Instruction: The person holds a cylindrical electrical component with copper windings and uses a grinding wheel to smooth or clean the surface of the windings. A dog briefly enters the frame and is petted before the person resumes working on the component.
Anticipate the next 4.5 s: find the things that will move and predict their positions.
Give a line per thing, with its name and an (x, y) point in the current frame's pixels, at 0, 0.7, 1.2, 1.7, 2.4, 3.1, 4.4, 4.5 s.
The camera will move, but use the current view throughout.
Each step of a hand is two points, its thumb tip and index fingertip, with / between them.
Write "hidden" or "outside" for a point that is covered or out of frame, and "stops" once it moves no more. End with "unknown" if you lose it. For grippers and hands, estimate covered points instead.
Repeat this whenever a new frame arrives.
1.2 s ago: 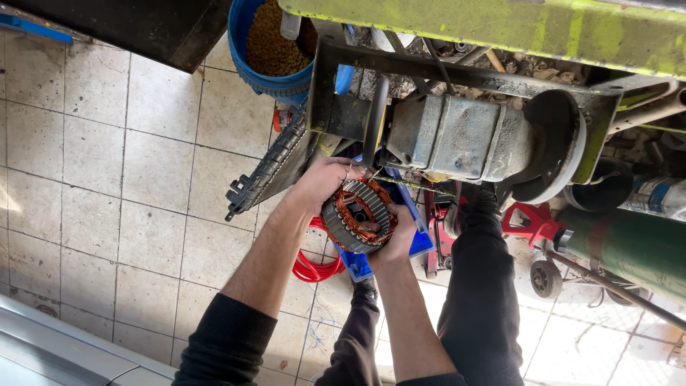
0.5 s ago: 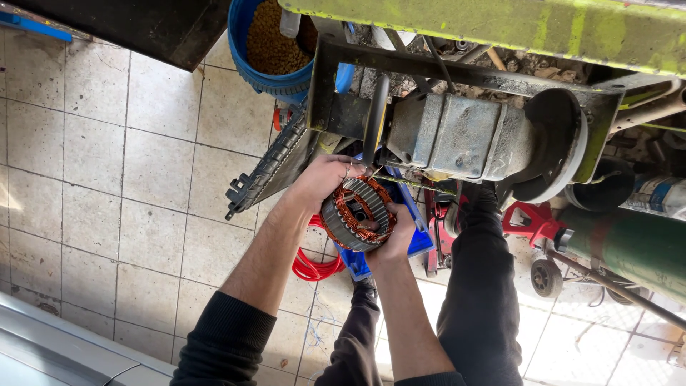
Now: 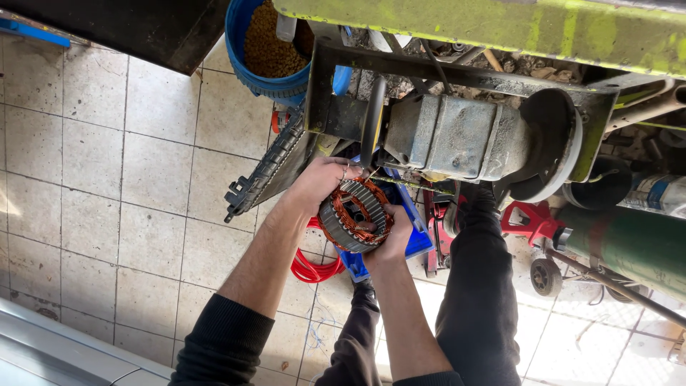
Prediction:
alternator stator with copper windings: (356, 216) (354, 216) (359, 231) (364, 258) (378, 230) (368, 212) (356, 202) (356, 203)
left hand: (357, 170)/(364, 171) (354, 171)/(361, 172) (346, 184)/(357, 177) (350, 219)/(366, 211) (359, 193)/(365, 187) (361, 173)/(366, 171) (353, 165)/(358, 165) (353, 165)/(357, 165)
right hand: (388, 205)/(375, 199) (386, 205)/(370, 197) (389, 214)/(367, 211) (389, 210)/(360, 217) (409, 209)/(373, 204) (407, 209)/(378, 201) (390, 214)/(362, 201) (390, 214)/(361, 201)

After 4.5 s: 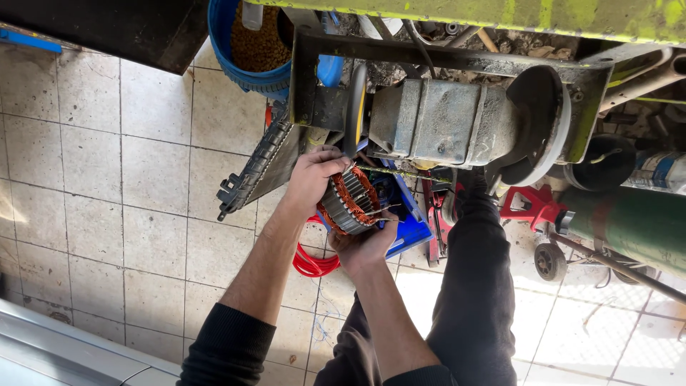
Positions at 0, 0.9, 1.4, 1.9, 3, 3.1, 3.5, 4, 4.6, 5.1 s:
alternator stator with copper windings: (349, 200) (348, 199) (352, 211) (354, 225) (345, 209) (344, 207) (341, 206) (340, 204) stops
left hand: (344, 163)/(349, 162) (342, 163)/(347, 161) (349, 175)/(352, 172) (350, 186)/(357, 180) (356, 181)/(349, 180) (355, 179)/(348, 177) (353, 179)/(346, 176) (351, 179)/(345, 176) (343, 177)/(341, 172) (343, 176)/(341, 170)
right hand: (384, 211)/(354, 198) (382, 211)/(351, 201) (383, 213)/(357, 203) (384, 210)/(351, 211) (363, 200)/(342, 207) (362, 198)/(340, 205) (365, 196)/(336, 206) (363, 197)/(334, 201) (360, 204)/(335, 199) (360, 204)/(338, 197)

